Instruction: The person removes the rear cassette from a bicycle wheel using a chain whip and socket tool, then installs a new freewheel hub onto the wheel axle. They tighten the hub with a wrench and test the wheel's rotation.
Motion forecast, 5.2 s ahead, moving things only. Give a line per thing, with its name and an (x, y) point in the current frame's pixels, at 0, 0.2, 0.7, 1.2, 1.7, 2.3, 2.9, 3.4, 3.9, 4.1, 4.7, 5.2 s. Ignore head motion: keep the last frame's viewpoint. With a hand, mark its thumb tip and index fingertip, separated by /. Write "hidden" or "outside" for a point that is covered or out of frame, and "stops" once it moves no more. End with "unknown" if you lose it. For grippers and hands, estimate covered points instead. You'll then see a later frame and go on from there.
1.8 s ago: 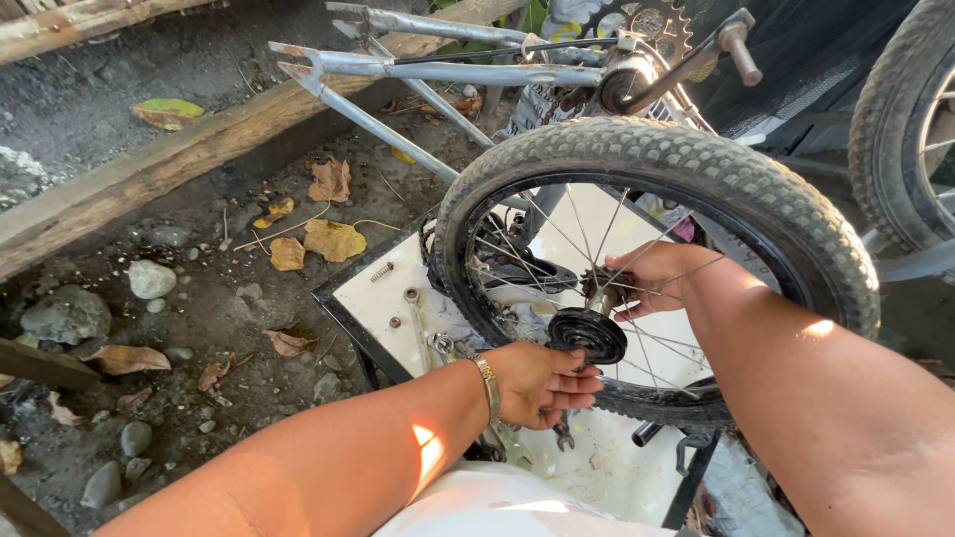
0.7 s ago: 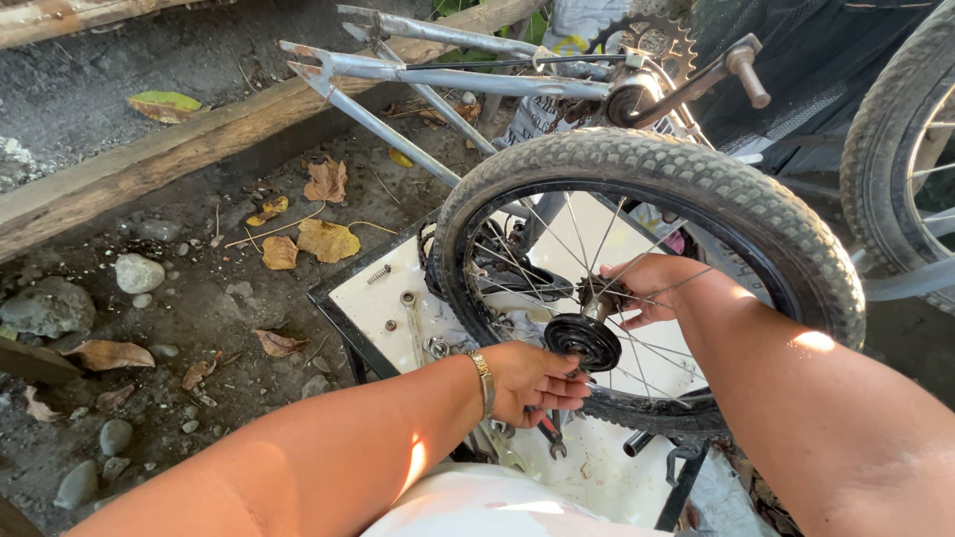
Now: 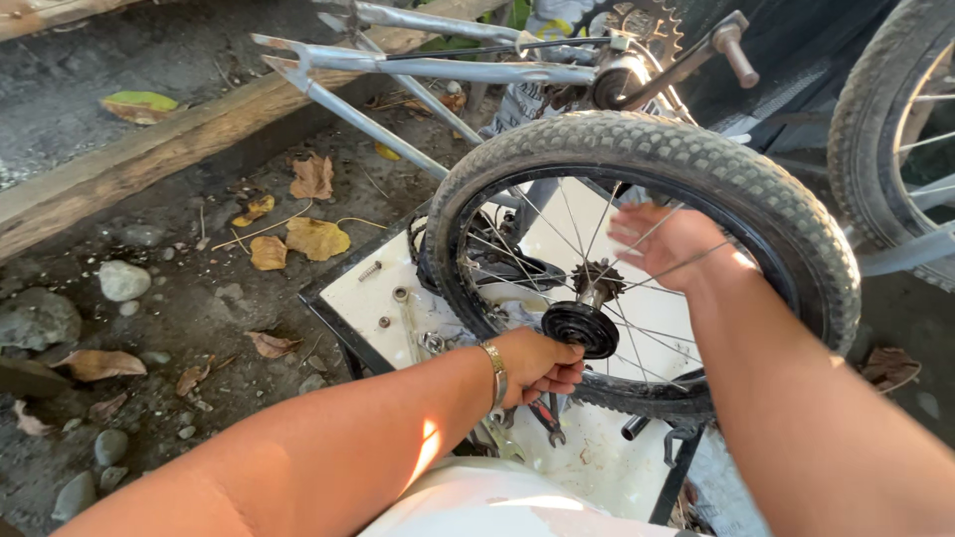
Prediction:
bicycle rear wheel with sprocket hub: (634, 272) (613, 264) (616, 256) (614, 250) (610, 229) stops
small metal axle nut: (384, 321) (384, 321) (384, 321) (384, 321) (384, 321) (384, 321) (392, 330) (398, 338) (475, 380) (512, 400) (512, 397) (501, 382)
left hand: (584, 351)/(577, 370) (577, 345)/(577, 364) (579, 347)/(577, 365) (556, 330)/(554, 355) (536, 333)/(536, 357) (411, 358)/(413, 369) (381, 308)/(373, 298) (417, 340)/(409, 334) (468, 365)/(461, 358) (381, 314)/(382, 302) (369, 268)/(363, 252) (406, 290)/(406, 278)
right hand: (640, 219)/(624, 222) (715, 235)/(682, 216) (859, 260)/(759, 262) (871, 196)/(789, 211) (818, 186)/(764, 203) (616, 352)/(594, 361) (539, 396)/(529, 400) (517, 384)/(503, 388) (507, 384)/(496, 374) (519, 382)/(507, 374) (523, 379)/(511, 374) (506, 362)/(498, 360)

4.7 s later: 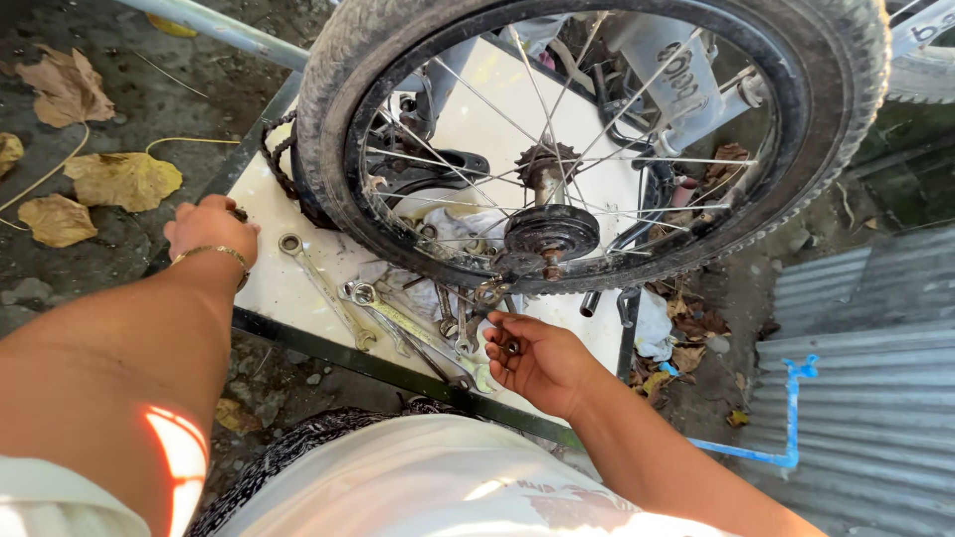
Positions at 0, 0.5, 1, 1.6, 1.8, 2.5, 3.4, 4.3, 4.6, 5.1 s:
bicycle rear wheel with sprocket hub: (582, 119) (582, 119) (582, 119) (582, 119) (582, 119) (591, 134) (609, 168) (653, 265) (587, 269) (569, 289)
left hand: (254, 232)/(234, 212) (331, 256)/(324, 240) (471, 305)/(484, 275) (495, 330)/(509, 299) (470, 323)/(478, 297) (628, 136)/(495, 106) (588, 159)/(556, 178) (861, 139)/(771, 187) (797, 182)/(705, 264) (737, 263)/(694, 322)
right hand: (510, 320)/(493, 317) (493, 312)/(480, 310) (478, 296)/(471, 287) (527, 319)/(519, 313) (557, 317)/(547, 311) (646, 306)/(629, 311) (815, 130)/(792, 132) (737, 175)/(674, 189) (626, 188)/(596, 203) (586, 277)/(558, 262)

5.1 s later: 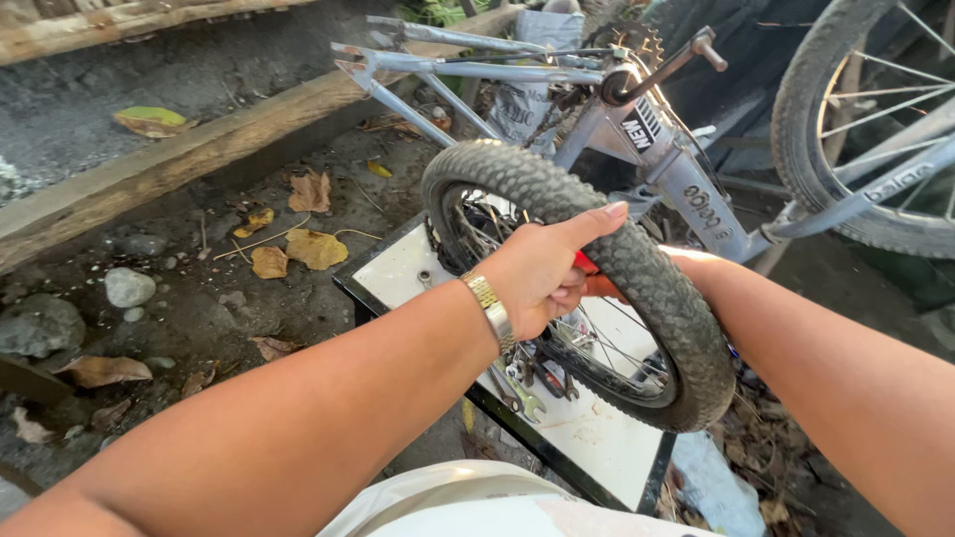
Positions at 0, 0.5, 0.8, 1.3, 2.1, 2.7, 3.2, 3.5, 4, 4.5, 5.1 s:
bicycle rear wheel with sprocket hub: (575, 286) (638, 306) (688, 338) (689, 301) (639, 229) (636, 234) (630, 231) (626, 228) (621, 232) (626, 228) (626, 226)
left hand: (616, 210)/(604, 244) (716, 178)/(721, 224) (692, 156)/(683, 191) (658, 278)/(637, 261) (570, 184)/(587, 118) (562, 174)/(580, 128) (565, 176)/(562, 129) (564, 177)/(559, 133) (563, 178)/(558, 138) stops
right hand: (592, 291)/(579, 289) (668, 256)/(641, 248) (698, 254)/(695, 264) (739, 210)/(725, 220) (711, 189)/(698, 194) (659, 293)/(647, 286) (622, 318)/(632, 327) (612, 309)/(622, 317) (608, 311)/(619, 326) (606, 317)/(622, 333) (629, 315)/(604, 333)

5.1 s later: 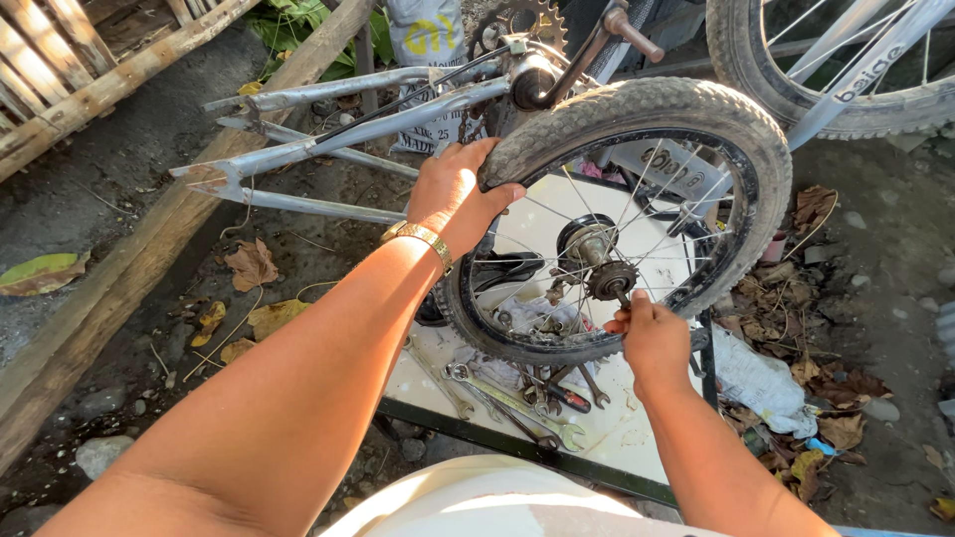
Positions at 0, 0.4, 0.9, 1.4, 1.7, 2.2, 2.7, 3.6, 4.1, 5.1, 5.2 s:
bicycle rear wheel with sprocket hub: (612, 224) (611, 222) (612, 222) (609, 222) (608, 221) (607, 223) (605, 223) (618, 200) (597, 206) stops
long silver combination wrench: (437, 377) (437, 377) (437, 377) (437, 377) (437, 377) (437, 377) (437, 377) (437, 377) (437, 377) (425, 355) (429, 361)
left hand: (521, 194)/(500, 148) (520, 194)/(499, 146) (520, 195)/(497, 146) (516, 193)/(494, 143) (516, 194)/(492, 144) (515, 194)/(489, 141) (511, 194)/(484, 140) (489, 170)/(448, 141) (415, 372)/(412, 371) (440, 378)/(422, 392) (442, 380)/(416, 388)
right hand: (636, 290)/(617, 316) (620, 294)/(631, 308) (631, 288)/(613, 324) (618, 293)/(622, 314) (608, 305)/(634, 307) (622, 288)/(628, 312) (626, 286)/(610, 315) (621, 273)/(612, 294) (616, 277)/(612, 291) (642, 356)/(627, 337) (639, 365)/(630, 348)

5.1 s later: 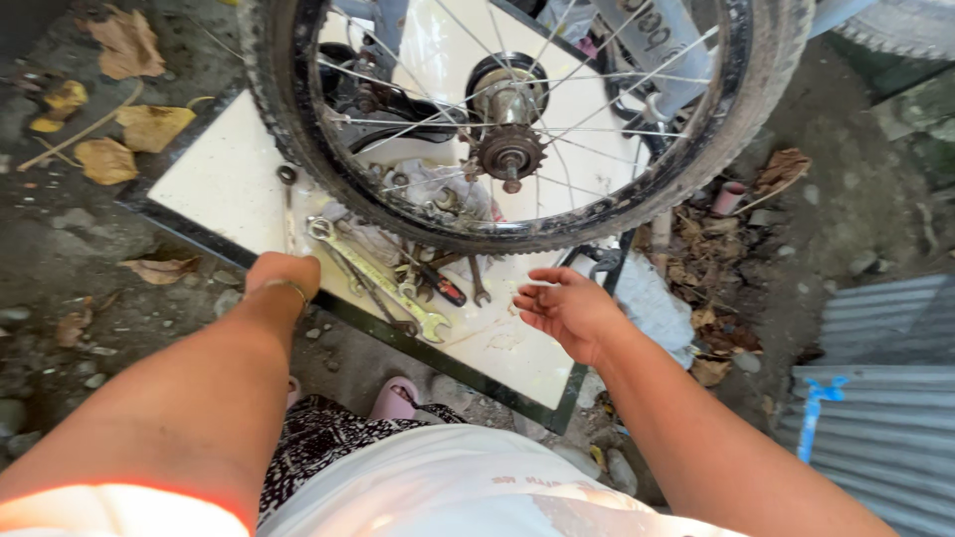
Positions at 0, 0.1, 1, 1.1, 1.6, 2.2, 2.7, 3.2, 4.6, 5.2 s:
bicycle rear wheel with sprocket hub: (519, 67) (519, 67) (519, 67) (519, 67) (519, 67) (519, 67) (519, 67) (541, 72) (524, 70) (516, 85)
long silver combination wrench: (289, 227) (289, 234) (455, 328) (470, 313) (500, 302) (531, 286) (560, 271) (587, 245) (613, 256) (525, 280)
left hand: (311, 261)/(290, 271) (309, 262)/(279, 264) (405, 344)/(414, 323) (425, 326)/(437, 304) (457, 297)/(464, 271) (381, 253)/(368, 232) (452, 236)/(447, 252) (520, 186)/(519, 200) (513, 199)/(515, 213) (509, 194)/(513, 216)
right hand: (538, 297)/(531, 273) (534, 307)/(533, 287) (533, 270)/(529, 259) (502, 288)/(500, 281) (504, 322)/(509, 324) (525, 313)/(521, 322) (553, 289)/(543, 293) (593, 262)/(582, 264) (645, 260)/(614, 254) (529, 287)/(522, 278)

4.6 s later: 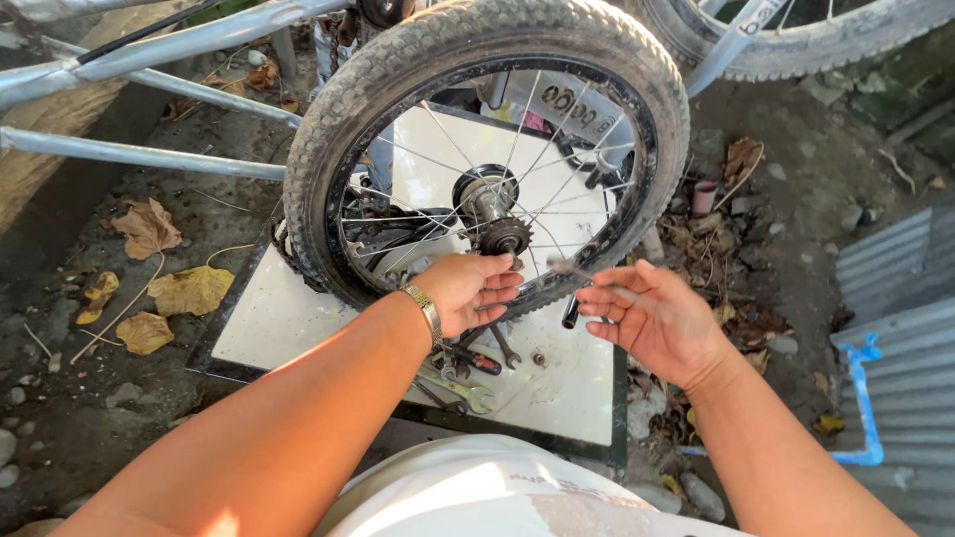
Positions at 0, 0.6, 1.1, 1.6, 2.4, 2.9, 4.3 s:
bicycle rear wheel with sprocket hub: (486, 161) (477, 173) (488, 169) (508, 172) (512, 172) (511, 173) (503, 170)
long silver combination wrench: (600, 285) (539, 322) (551, 287) (523, 302) (536, 407) stops
left hand: (509, 258)/(513, 269) (504, 256)/(512, 272) (515, 251)/(516, 269) (516, 255)/(518, 273) (522, 261)/(527, 275) (522, 258)/(533, 273) (448, 355)/(437, 368)
right hand: (629, 278)/(603, 280) (544, 326)/(536, 321) (545, 286)/(543, 278) (515, 307)/(507, 302) (549, 409)/(532, 403) (551, 407)/(538, 402) (554, 261)/(544, 259)

